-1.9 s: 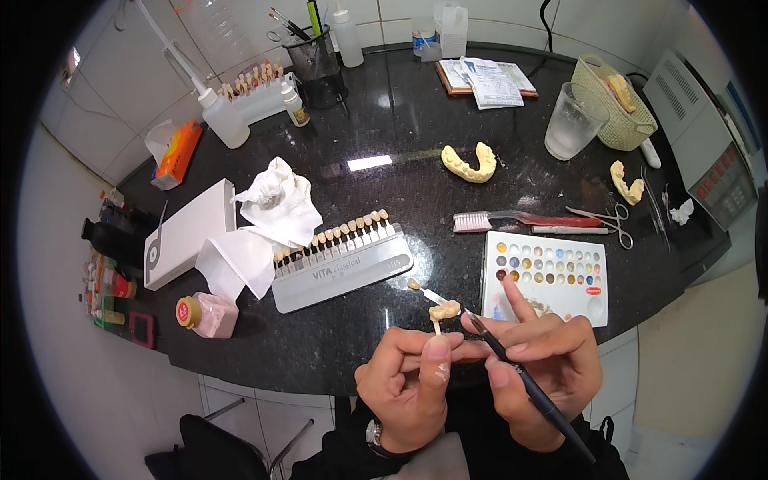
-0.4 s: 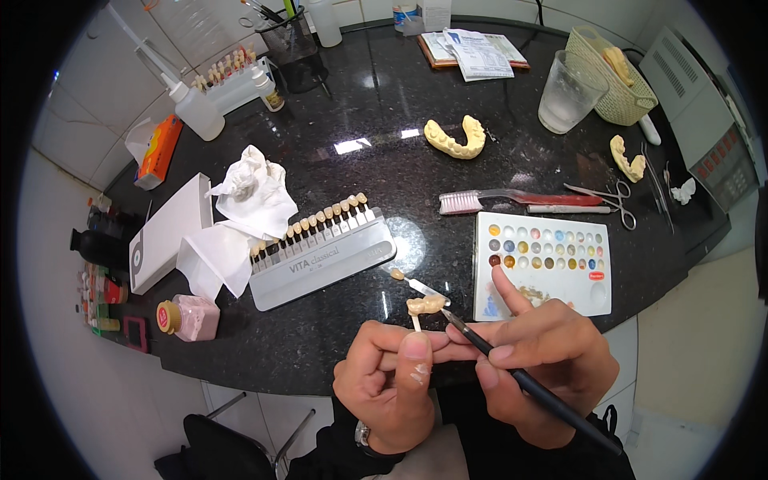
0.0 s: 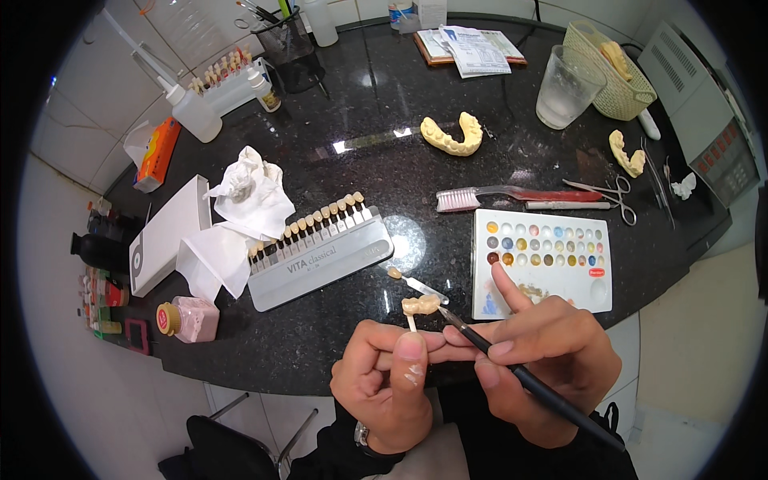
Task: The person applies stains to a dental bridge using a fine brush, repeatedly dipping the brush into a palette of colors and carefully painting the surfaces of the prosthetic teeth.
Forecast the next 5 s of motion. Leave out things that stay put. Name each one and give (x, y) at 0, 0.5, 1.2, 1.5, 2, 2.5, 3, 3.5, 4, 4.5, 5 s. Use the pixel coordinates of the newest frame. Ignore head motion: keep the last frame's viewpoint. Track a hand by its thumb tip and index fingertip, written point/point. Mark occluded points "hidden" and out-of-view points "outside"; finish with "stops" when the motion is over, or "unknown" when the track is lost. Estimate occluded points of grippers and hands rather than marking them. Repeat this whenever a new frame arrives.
fine black-handled brush: (528, 378) (525, 389) (530, 384) (528, 381) (533, 387) (545, 382) (539, 386) (545, 376) (531, 378) (534, 377) (554, 365)
left hand: (400, 338)/(417, 345) (400, 332)/(411, 345) (405, 331)/(419, 343) (410, 334)/(417, 348) (413, 341)/(420, 344) (404, 333)/(424, 342) (403, 332)/(422, 338) (400, 330)/(425, 334) (399, 331)/(420, 334) (411, 333)/(424, 335) (415, 328)/(422, 336)
right hand: (477, 370)/(497, 354) (473, 376)/(491, 358) (485, 369)/(503, 356) (480, 366)/(501, 350) (480, 365)/(505, 350) (492, 360)/(520, 342) (477, 363)/(498, 344) (488, 353)/(519, 337) (470, 364)/(494, 338) (480, 350)/(503, 337) (508, 352)/(526, 328)

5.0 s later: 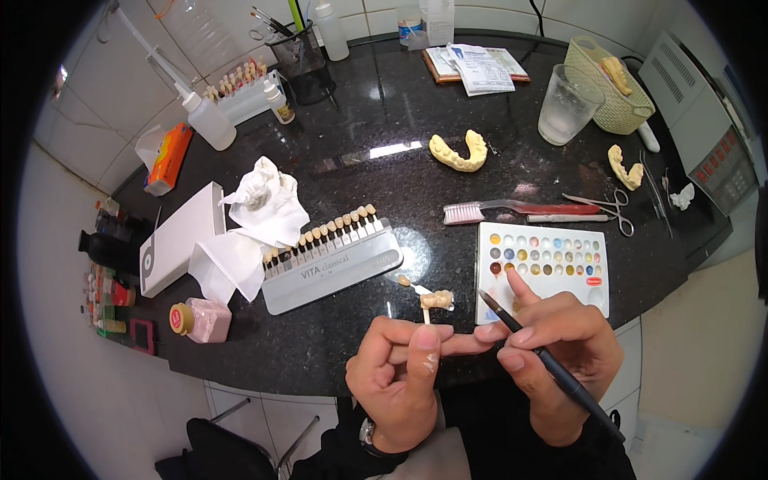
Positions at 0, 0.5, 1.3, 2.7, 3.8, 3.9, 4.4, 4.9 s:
fine black-handled brush: (552, 364) (544, 358) (536, 374) (544, 370) (524, 372) (526, 375) stops
right hand: (510, 351)/(527, 330) (519, 340)/(543, 317) (499, 349)/(523, 334) (501, 350)/(524, 335) (477, 367)/(493, 345) (480, 368)/(491, 352) stops

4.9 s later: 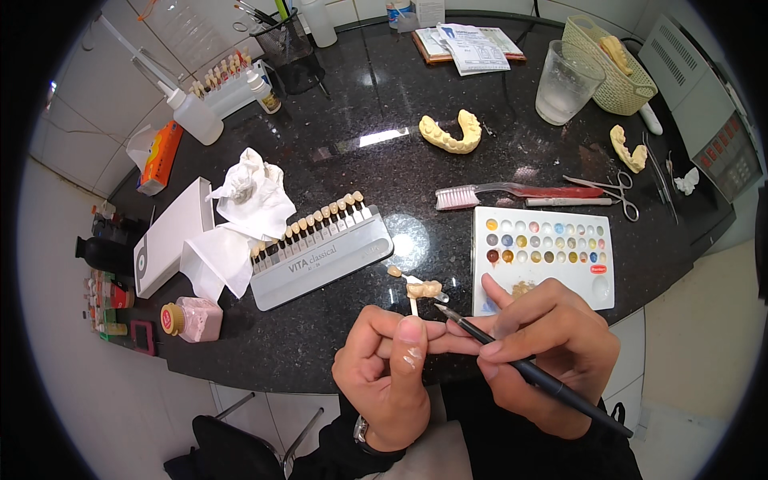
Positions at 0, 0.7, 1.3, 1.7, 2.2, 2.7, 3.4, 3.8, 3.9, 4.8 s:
dental bridge on a white peg: (422, 289) (463, 299) (450, 300) (449, 300) (452, 286) stops
fine black-handled brush: (532, 373) (681, 223) (666, 214) (666, 211) (596, 313) (519, 347) (524, 346) (530, 342) (527, 348) (534, 340)
left hand: (404, 327)/(423, 334) (448, 315)/(441, 340) (440, 316)/(436, 337) (439, 318)/(434, 336) (421, 299)/(423, 332) (431, 302)/(437, 329) stops
right hand: (482, 365)/(491, 351) (644, 214)/(639, 210) (609, 224)/(614, 222) (607, 232)/(610, 220) (583, 341)/(589, 309) (488, 358)/(516, 324) (504, 354)/(532, 320) (500, 353)/(524, 314) (508, 356)/(533, 320) (504, 347)/(522, 311)

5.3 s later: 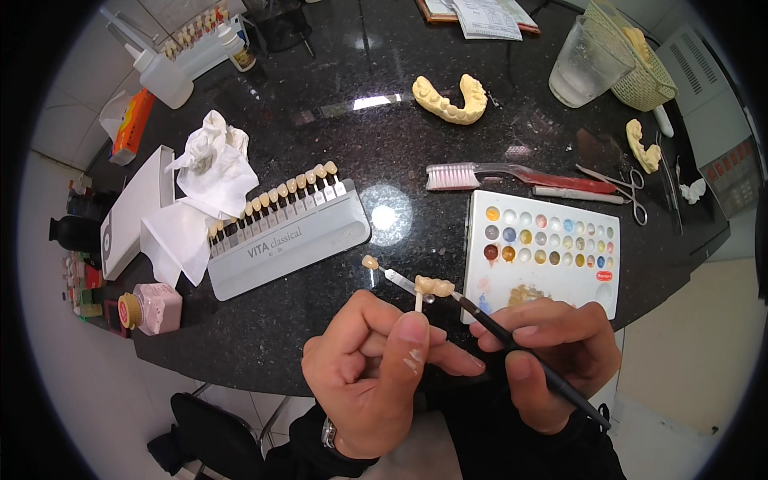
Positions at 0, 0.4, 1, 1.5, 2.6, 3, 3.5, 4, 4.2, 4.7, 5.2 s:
left hand: (409, 316)/(420, 337) (407, 315)/(419, 337) (409, 315)/(420, 336) (407, 316)/(418, 337) (405, 317)/(416, 337) (405, 317)/(416, 337) (405, 317)/(416, 337) (408, 321)/(418, 337) (413, 318)/(415, 336) (415, 318)/(410, 337) (427, 315)/(417, 336)
right hand: (496, 364)/(521, 327) (502, 371)/(531, 333) (493, 364)/(520, 330) (498, 372)/(526, 335) (493, 367)/(521, 334) (493, 366)/(520, 334) (493, 364)/(519, 330) (514, 368)/(536, 338) (502, 362)/(530, 330) (495, 359)/(523, 330) (498, 354)/(525, 320)

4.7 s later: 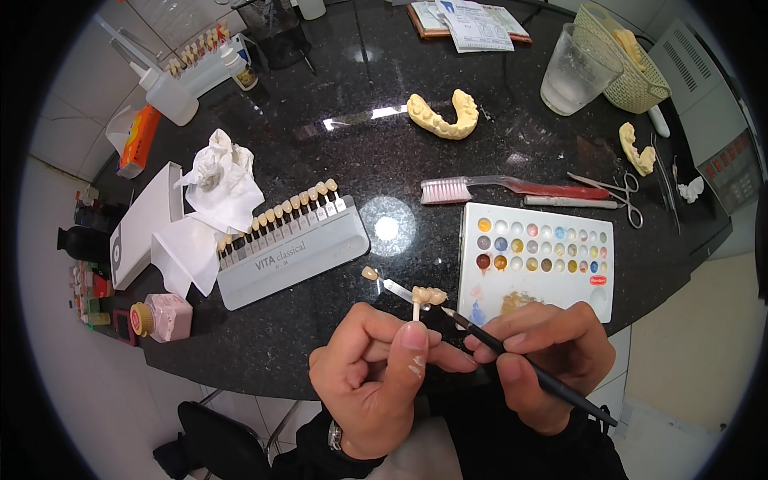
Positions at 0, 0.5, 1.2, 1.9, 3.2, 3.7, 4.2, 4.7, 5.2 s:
dental bridge on a white peg: (428, 296) (432, 293) (434, 293) (425, 290) (419, 288) (419, 288) (420, 284) (452, 300) (452, 288)
fine black-handled brush: (530, 368) (533, 364) (529, 364) (535, 366) (522, 369) (525, 368) (565, 369) (637, 340) (633, 343)
left hand: (409, 324)/(406, 341) (421, 321)/(413, 340) (421, 320)/(415, 339) (404, 320)/(419, 334) (402, 315)/(413, 331) (402, 316)/(413, 332) (403, 309)/(415, 332) (455, 334)/(446, 342) (458, 325)/(456, 312)
right hand: (487, 362)/(513, 334) (490, 357)/(514, 324) (481, 362)/(501, 329) (487, 354)/(510, 329) (470, 350)/(484, 326) (473, 347)/(487, 323) (534, 357)/(562, 324) (633, 330)/(634, 307) (630, 317)/(635, 308)

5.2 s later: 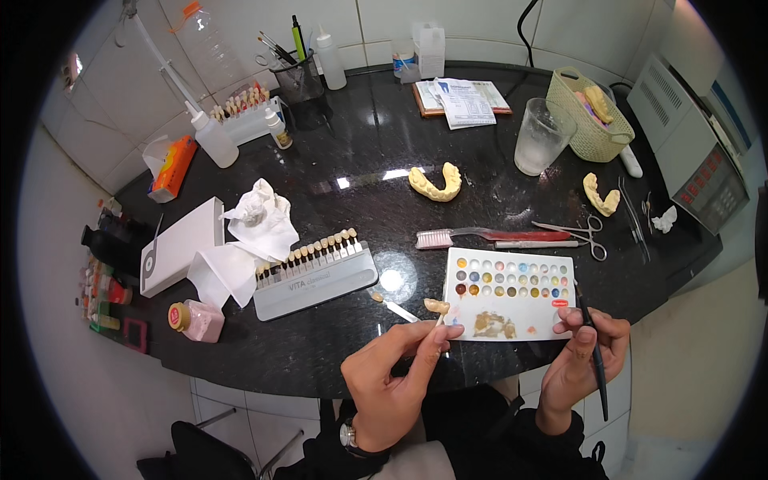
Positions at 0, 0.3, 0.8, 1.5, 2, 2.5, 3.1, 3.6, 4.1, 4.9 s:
dental bridge on a white peg: (437, 306) (426, 308) (417, 335) (317, 336) (321, 318) (324, 320) (324, 319) (318, 317) (320, 311) (343, 313)
fine black-handled brush: (594, 348) (589, 353) (599, 357) (457, 371) (400, 329) (392, 330) (390, 343) (406, 349) (382, 343) (374, 335)
single tooth shade tab: (395, 307) (395, 307) (395, 307) (398, 310) (374, 307) (350, 303) (346, 313) (354, 331) (338, 333) (346, 337)
left hand: (441, 334)/(441, 324) (430, 333)/(429, 324) (421, 361)/(430, 351) (324, 352)/(332, 357) (325, 338)/(332, 338) (329, 340)/(332, 338) (332, 340)/(328, 335) (326, 336)/(322, 328) (325, 333)/(325, 323) (342, 335)/(338, 323)
right hand: (585, 325)/(594, 321) (578, 323)/(589, 319) (611, 343)/(597, 314) (423, 348)/(425, 331) (394, 321)/(392, 309) (344, 312)/(382, 311) (345, 320)/(377, 324) (350, 343)/(389, 341) (330, 346)/(370, 329) (337, 361)/(362, 322)

